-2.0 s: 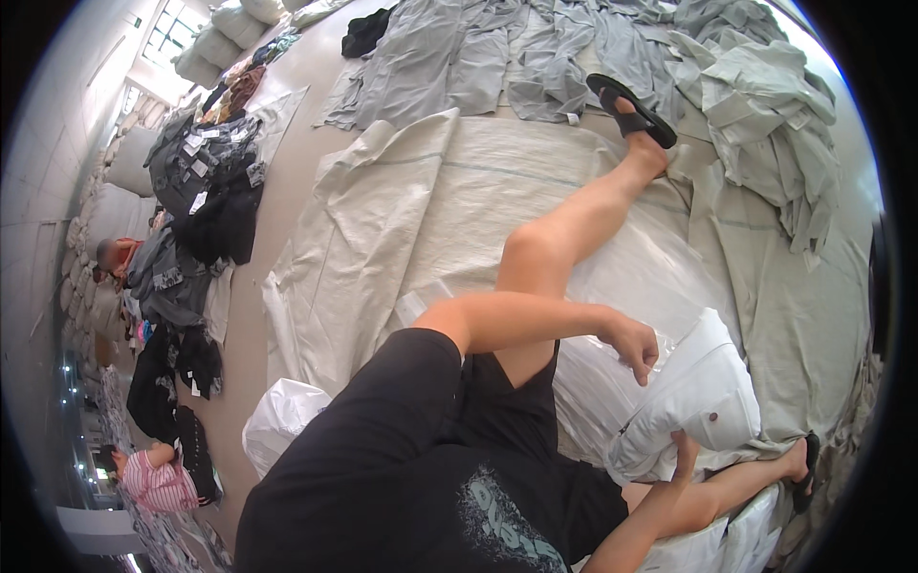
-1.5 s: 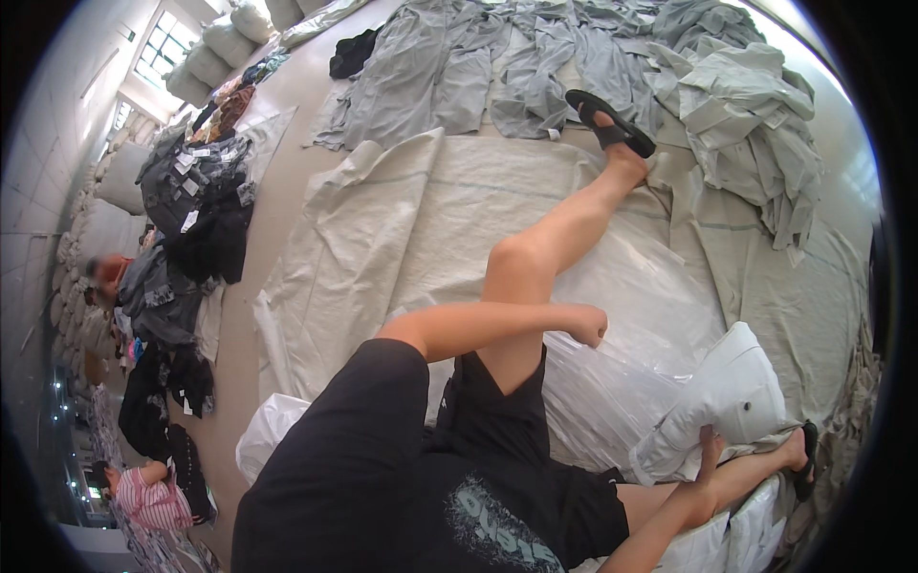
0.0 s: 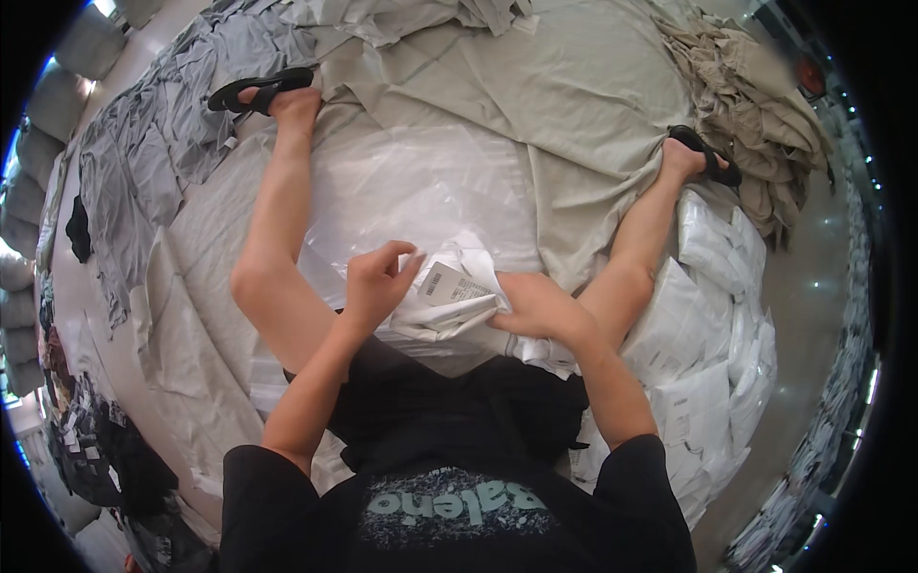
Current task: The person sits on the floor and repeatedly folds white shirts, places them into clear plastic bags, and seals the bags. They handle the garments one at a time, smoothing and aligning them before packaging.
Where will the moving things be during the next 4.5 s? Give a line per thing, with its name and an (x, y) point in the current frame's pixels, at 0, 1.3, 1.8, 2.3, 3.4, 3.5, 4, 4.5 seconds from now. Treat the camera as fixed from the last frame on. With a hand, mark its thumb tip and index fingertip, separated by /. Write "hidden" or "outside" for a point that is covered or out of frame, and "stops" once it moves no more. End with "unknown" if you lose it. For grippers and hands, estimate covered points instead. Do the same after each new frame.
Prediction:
folded white garment: (450, 291) (478, 290) (469, 274) (472, 237) (457, 214) (460, 220) (455, 242) (452, 245)
clear plastic zip bag: (416, 215) (462, 212) (470, 218) (454, 214) (451, 203) (455, 205) (455, 224) (454, 227)
left hand: (417, 257)/(412, 252) (387, 228)/(390, 211) (404, 262)/(402, 259) (445, 311)/(434, 302) (427, 277)/(419, 281) (429, 278)/(419, 284) (400, 293)/(394, 294) (397, 298)/(392, 298)
right hand: (493, 317)/(493, 289) (460, 262)/(459, 251) (468, 246)/(486, 222) (468, 235)/(496, 219) (454, 252)/(471, 210) (460, 244)/(490, 205) (505, 307)/(513, 276) (510, 280)/(519, 260)

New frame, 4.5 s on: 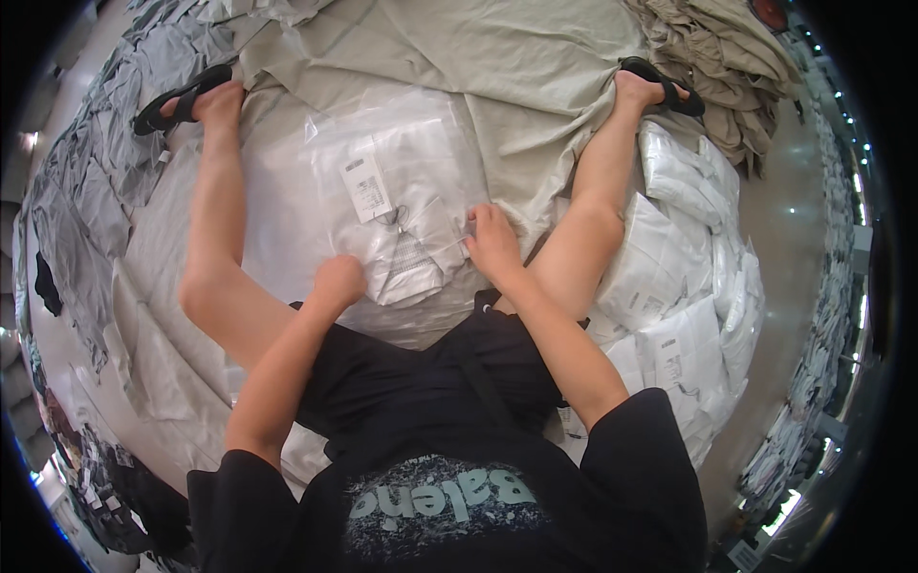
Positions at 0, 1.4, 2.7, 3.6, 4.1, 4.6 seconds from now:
folded white garment: (402, 212) (349, 165) (374, 178) (364, 191) (648, 226) hidden
clear plastic zip bag: (397, 193) (356, 173) (381, 192) (373, 190) (652, 229) hidden
left hand: (355, 277)/(350, 278) (207, 158)/(211, 150) (285, 228)/(273, 229) (363, 163)/(369, 167) (367, 251)/(395, 228) (343, 282)/(346, 267)
right hand: (469, 238)/(475, 217) (473, 131)/(469, 125) (567, 165)/(548, 182) (453, 160)/(469, 142) (707, 254)/(688, 238) (484, 286)/(488, 255)

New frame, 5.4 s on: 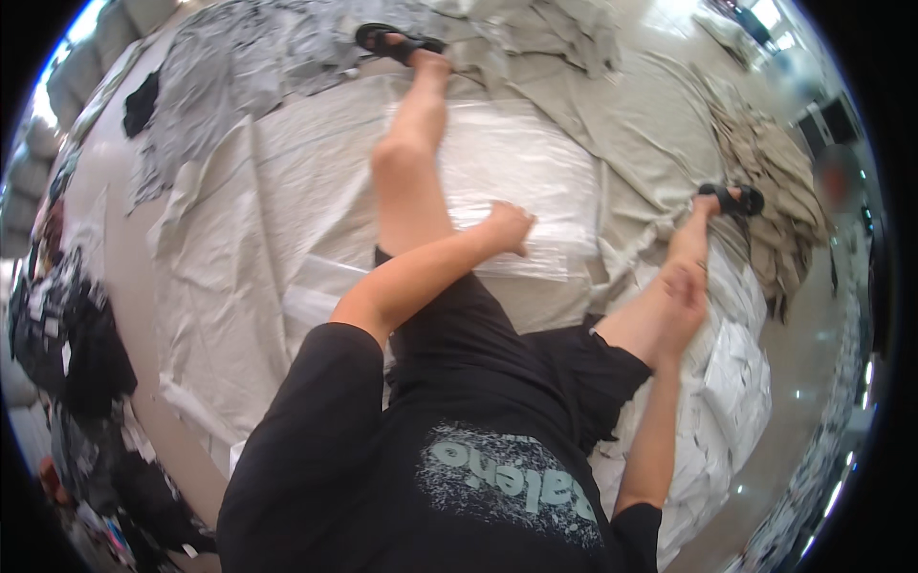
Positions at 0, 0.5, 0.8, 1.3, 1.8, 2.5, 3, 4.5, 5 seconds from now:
empty clear plastic bag: (321, 291) (321, 291) (321, 291) (321, 291) (321, 291) (207, 108) (329, 105) outside (65, 114)
left hand: (527, 250)/(529, 220) (368, 392)/(355, 378) (379, 412)/(361, 393) (375, 397)/(363, 382) (390, 342)/(375, 329) (281, 27)/(267, 28) (336, 42)/(337, 39) outside (69, 78)/(72, 64)
right hand: (682, 273)/(678, 263) (628, 318)/(619, 327) (610, 321)/(609, 335) (583, 339)/(579, 355) (568, 345)/(567, 354) (575, 375)/(570, 378) (579, 398)/(578, 401) (562, 400)/(562, 413) (542, 419)/(538, 426)

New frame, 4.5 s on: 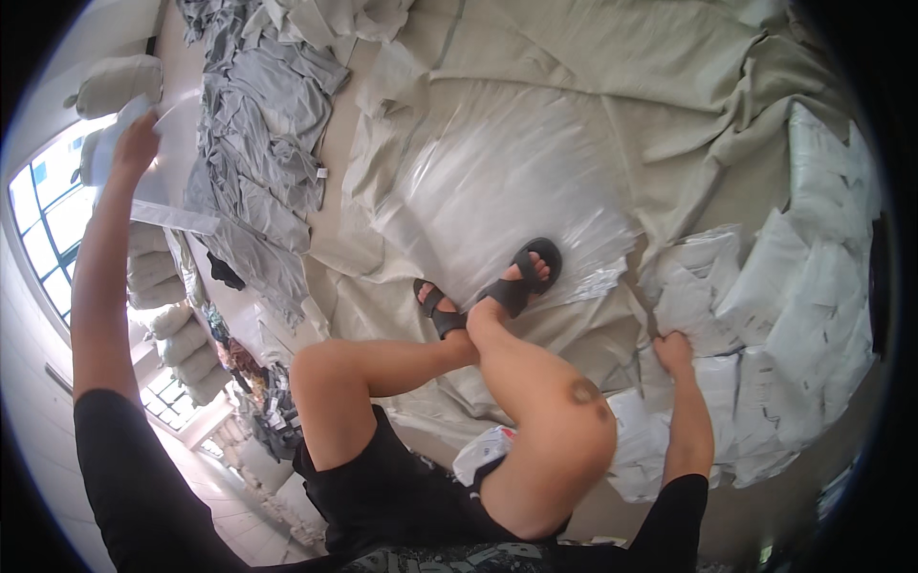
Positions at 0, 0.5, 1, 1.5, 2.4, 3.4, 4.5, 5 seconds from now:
empty clear plastic bag: (161, 165) (213, 393) (185, 408) (126, 426) (170, 409) hidden hidden (156, 312)
left hand: (141, 144)/(143, 133) (197, 396)/(186, 392) (188, 435)/(186, 428) (142, 415)/(141, 414) (174, 412)/(178, 408) (242, 411)/(245, 410) (182, 347)/(184, 342) (155, 292)/(158, 295)
right hand: (659, 335)/(665, 341) (644, 355)/(645, 357) (253, 439)/(315, 371) (126, 450)/(126, 450) (170, 434)/(169, 430) (158, 325)/(162, 322) (142, 269)/(145, 268) (152, 251)/(157, 243)

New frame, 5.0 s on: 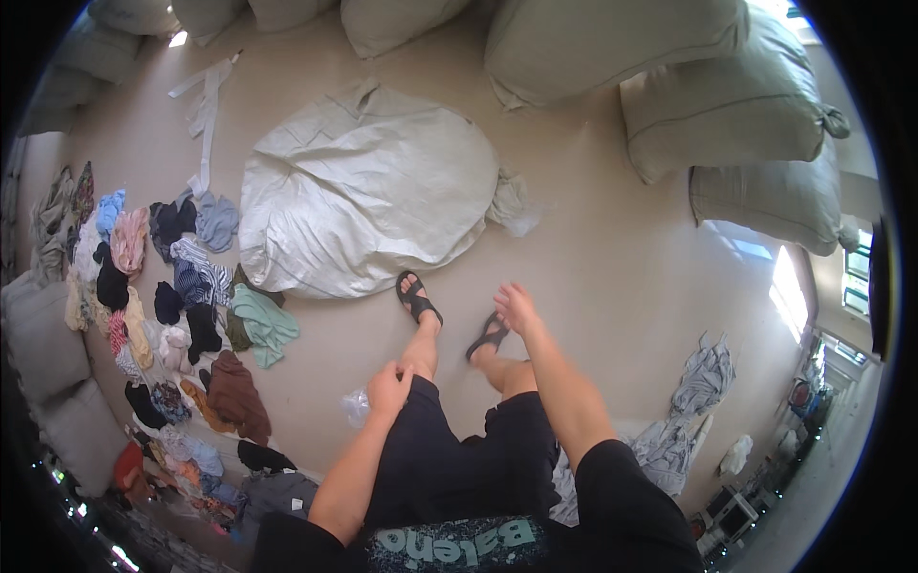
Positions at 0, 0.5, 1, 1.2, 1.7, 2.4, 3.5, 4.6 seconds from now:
empty clear plastic bag: (356, 407) (367, 397) (350, 324) (344, 287) (143, 339) (400, 257) (487, 322) (656, 339)
large woven sack: (370, 193) (364, 194) (334, 198) (331, 168) (327, 174) (445, 191) (474, 165) (570, 211)
white printed plastic sack of bags: hidden hidden hidden hidden hidden hidden (538, 192) (705, 346)
left hand: (411, 369)/(400, 374) (428, 373)/(421, 374) (303, 267)/(300, 261) (243, 256)/(250, 241) (117, 197)/(135, 188) (437, 224)/(432, 210) (472, 295)/(466, 295) (711, 372)/(693, 358)
right hand: (503, 283)/(512, 283) (428, 186)/(430, 188) (402, 237)/(402, 217) (435, 162)/(446, 127) (438, 132)/(465, 76) (472, 254)/(465, 249) (540, 146)/(533, 144) (690, 381)/(677, 366)

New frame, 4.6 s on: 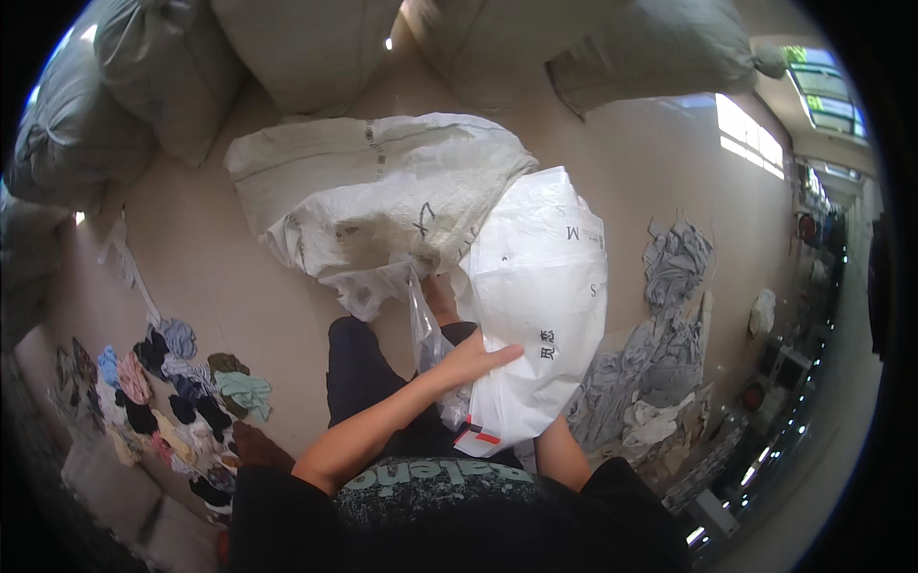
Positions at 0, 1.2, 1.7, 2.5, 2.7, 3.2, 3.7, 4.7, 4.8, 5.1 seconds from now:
empty clear plastic bag: (427, 337) (432, 520) (460, 544) hidden hidden hidden hidden hidden hidden hidden
white printed plastic sack of bags: (534, 301) (438, 534) (449, 563) (521, 565) (543, 556) (591, 533) (616, 530) (634, 496) (633, 498) (638, 506)
left hand: (517, 345)/(514, 324) (428, 536)/(416, 524) (447, 562)/(436, 552) (521, 566)/(510, 562) (539, 554)/(530, 551) (585, 530)/(577, 529) (606, 536)/(603, 534) (627, 506)/(624, 501) (628, 507)/(624, 502) (632, 518)/(630, 512)
right hand: (538, 340)/(516, 329) (423, 540)/(430, 532) (440, 566)/(446, 559) (511, 572)/(516, 567) (534, 568)/(538, 563) (585, 545)/(589, 541) (611, 534)/(613, 534) (640, 493)/(636, 492) (640, 493)/(636, 492) (644, 503)/(640, 504)

